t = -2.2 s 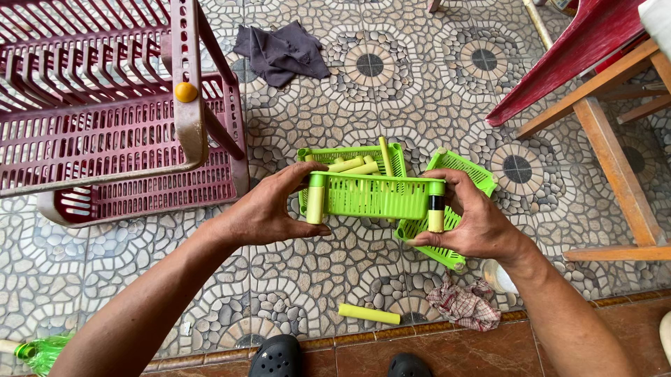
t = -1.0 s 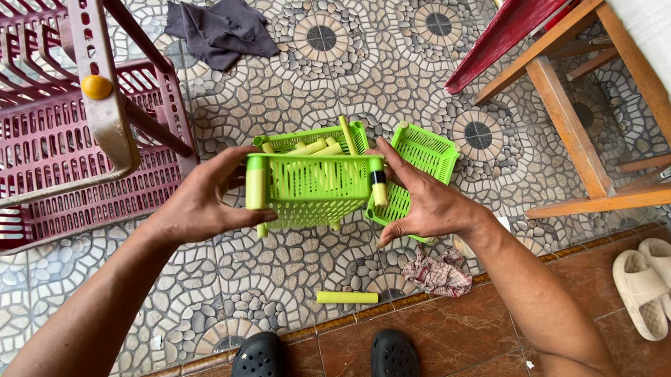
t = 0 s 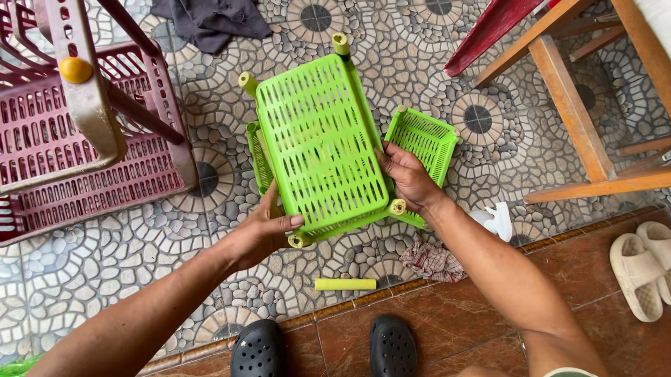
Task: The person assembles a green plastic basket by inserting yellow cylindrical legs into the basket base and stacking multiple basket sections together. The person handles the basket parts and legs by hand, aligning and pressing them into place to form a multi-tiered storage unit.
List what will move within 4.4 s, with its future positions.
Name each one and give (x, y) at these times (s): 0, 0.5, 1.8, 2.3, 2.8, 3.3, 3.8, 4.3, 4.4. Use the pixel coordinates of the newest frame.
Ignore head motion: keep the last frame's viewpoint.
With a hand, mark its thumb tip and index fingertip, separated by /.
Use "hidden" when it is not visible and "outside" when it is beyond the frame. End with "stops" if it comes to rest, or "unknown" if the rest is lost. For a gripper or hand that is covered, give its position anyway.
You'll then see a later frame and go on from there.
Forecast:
green basket with short feet: (320, 147) (310, 119) (291, 287) (278, 262) (300, 217) (277, 221) (277, 223) (283, 227) (282, 227)
yellow tube leg: (344, 123) (344, 123) (344, 123) (344, 123) (335, 98) (362, 168) (352, 171) (332, 175) (343, 174)
left hand: (301, 220)/(277, 175) (288, 204)/(263, 149) (221, 308)/(223, 299) (240, 303)/(231, 289) (283, 265)/(264, 252) (299, 250)/(280, 232) (319, 198)/(317, 183) (312, 193)/(320, 187) (313, 193)/(321, 188)
right hand: (378, 156)/(361, 145) (395, 187)/(370, 164) (401, 186)/(402, 169) (351, 163)/(351, 142) (339, 117)/(345, 106) (381, 175)/(371, 170) (361, 176)/(358, 172) (335, 173)/(346, 169) (359, 183)/(366, 177)

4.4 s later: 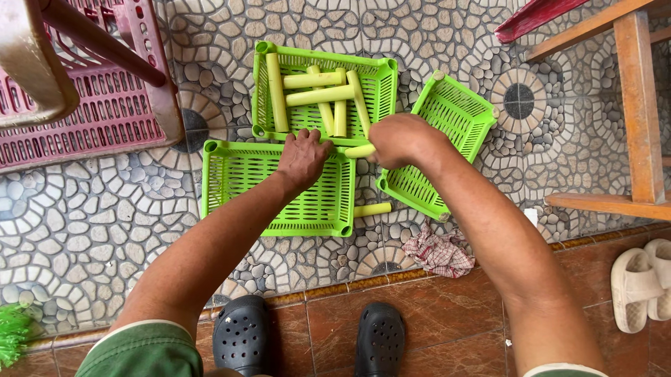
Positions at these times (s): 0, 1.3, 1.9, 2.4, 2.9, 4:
green basket with short feet: (279, 190) (281, 192) (281, 191) (281, 191) (288, 188) (346, 181)
yellow tube leg: (364, 151) (370, 152) (358, 156) hidden hidden (417, 147)
yellow tube leg: (360, 102) (360, 102) (360, 102) (360, 102) (360, 102) (431, 74)
left hand: (319, 157)/(329, 152) (327, 157)/(329, 152) (322, 159)/(330, 155) (321, 161)/(329, 155) (327, 167)/(330, 145) (289, 154)/(284, 157)
right hand: (377, 161)/(387, 155) (379, 169)/(373, 142) (379, 163)/(368, 155) (366, 162)/(361, 158) (342, 143)/(346, 126) (416, 90)/(413, 80)

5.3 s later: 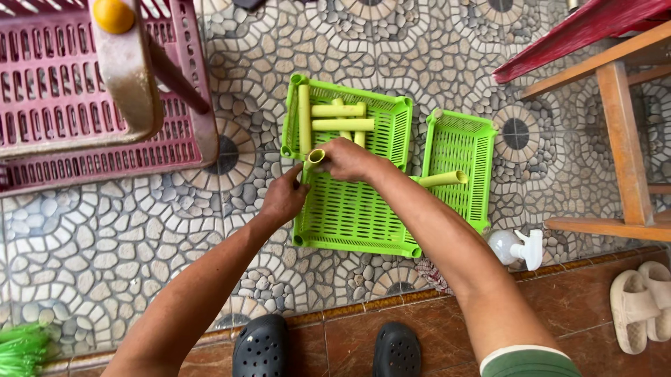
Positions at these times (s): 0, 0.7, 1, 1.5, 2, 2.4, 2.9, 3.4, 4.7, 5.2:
green basket with short feet: (359, 209) (361, 199) (358, 207) (358, 207) (355, 206) (354, 204) (356, 204) (362, 200) (358, 191) (361, 193)
yellow tube leg: (312, 164) (306, 150) stops
yellow tube leg: (361, 130) (372, 118) (374, 133) (322, 237) (300, 246) (309, 256) (300, 248) (308, 236) (277, 232) (277, 232)
yellow tube leg: (343, 125) (343, 125) (343, 125) (343, 125) (343, 125) (343, 125) (343, 125) (343, 125) (416, 149) (439, 219)
left hand: (308, 183)/(303, 162) (303, 202)/(295, 210) (296, 199)/(295, 204) (280, 214)/(293, 222) (296, 225)/(300, 226) (299, 223)/(298, 227) (294, 215)/(296, 221) (296, 213)/(299, 221) (257, 264)/(243, 278) (358, 241)/(356, 221)
right hand: (318, 168)/(306, 156) (370, 133)/(384, 119) (387, 139)/(387, 126) (336, 236)/(332, 221) (310, 245)/(307, 237) (320, 261)/(318, 245) (297, 246)/(300, 236) (311, 253)/(304, 221) (425, 163)/(435, 146) (436, 221)/(432, 213)

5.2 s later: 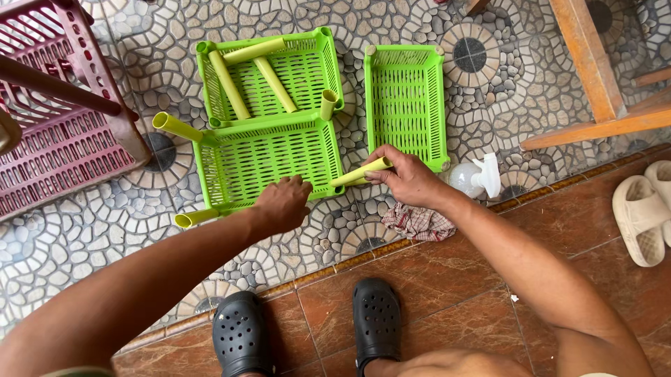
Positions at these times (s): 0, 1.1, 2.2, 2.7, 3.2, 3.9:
yellow tube leg: (360, 172) (341, 190) (300, 152) (241, 68) (243, 83) (243, 83)
yellow tube leg: (359, 181) hidden (387, 184) (374, 194) (370, 185) (385, 158)
left hand: (307, 212)/(304, 193) (309, 202)/(323, 190) (307, 191)/(316, 183) (261, 97)/(250, 96) (328, 196)/(332, 178) (325, 183)/(322, 215)
right hand: (371, 174)/(368, 168) (360, 184)/(347, 189) (377, 189)/(364, 175) (378, 181)/(369, 175) (370, 193)/(359, 184) (400, 153)/(394, 146)

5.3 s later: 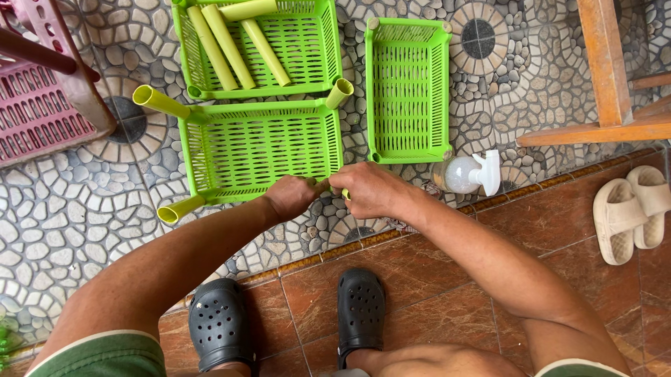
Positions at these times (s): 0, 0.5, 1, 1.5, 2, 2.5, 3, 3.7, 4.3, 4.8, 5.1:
green slotted basket with corner caps: (409, 91) (409, 91) (409, 91) (409, 91) (409, 91) (409, 91) (409, 91) (409, 91) (409, 91) (412, 95) (416, 71)
left hand: (307, 193)/(330, 178) (320, 193)/(320, 185) (255, 141)/(246, 148) (113, 89)/(147, 90) (136, 91)/(158, 87) (141, 93)/(159, 88) (137, 91)/(156, 90) (177, 218)/(183, 173) (169, 208)/(186, 171) (158, 187)/(187, 168) (175, 180)/(187, 174)
right hand: (354, 195)/(341, 195) (366, 193)/(351, 156) (380, 86)/(362, 91) (352, 87)/(336, 78) (347, 80)/(335, 76) (335, 76)/(329, 76) (338, 74)/(334, 70) (351, 183)/(343, 139) (374, 146)/(359, 151) (402, 153)/(399, 156) (418, 135)/(403, 144)

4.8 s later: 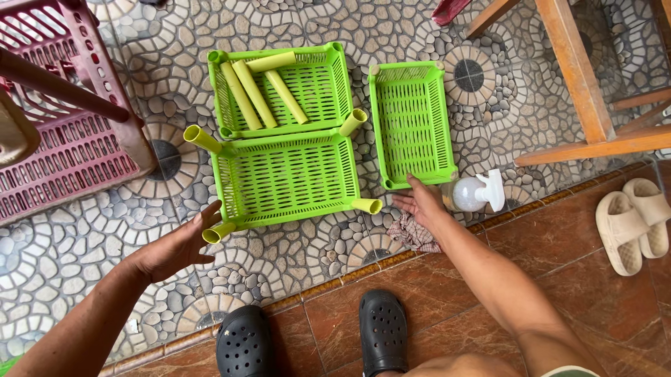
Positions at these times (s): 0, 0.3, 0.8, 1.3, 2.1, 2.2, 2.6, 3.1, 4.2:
green slotted basket: (280, 91) (280, 91) (280, 91) (273, 76) (257, 53) (244, 27) outside outside (346, 64)
green slotted basket with corner caps: (412, 125) (414, 104) (409, 92) stops
yellow tube leg: (255, 94) (255, 94) (255, 94) (240, 74) hidden hidden hidden hidden hidden
bunch of yellow tubes: (263, 89) (263, 89) (263, 89) (240, 82) (226, 20) (261, 12) (436, 85) (401, 95) (447, 144)
left hand: (199, 217)/(217, 202) (210, 211)/(216, 207) (177, 130)/(182, 134) (227, 113)/(220, 114) (212, 88)/(213, 77) (200, 74)/(193, 48) outside outside outside
right hand: (409, 175)/(406, 180) (422, 159)/(409, 167) (354, 74)/(357, 80) (226, 94)/(242, 38) (236, 53)/(239, 15) (239, 6)/outside (418, 85)/(440, 63) (374, 61)/(403, 27) (457, 86)/(488, 57)

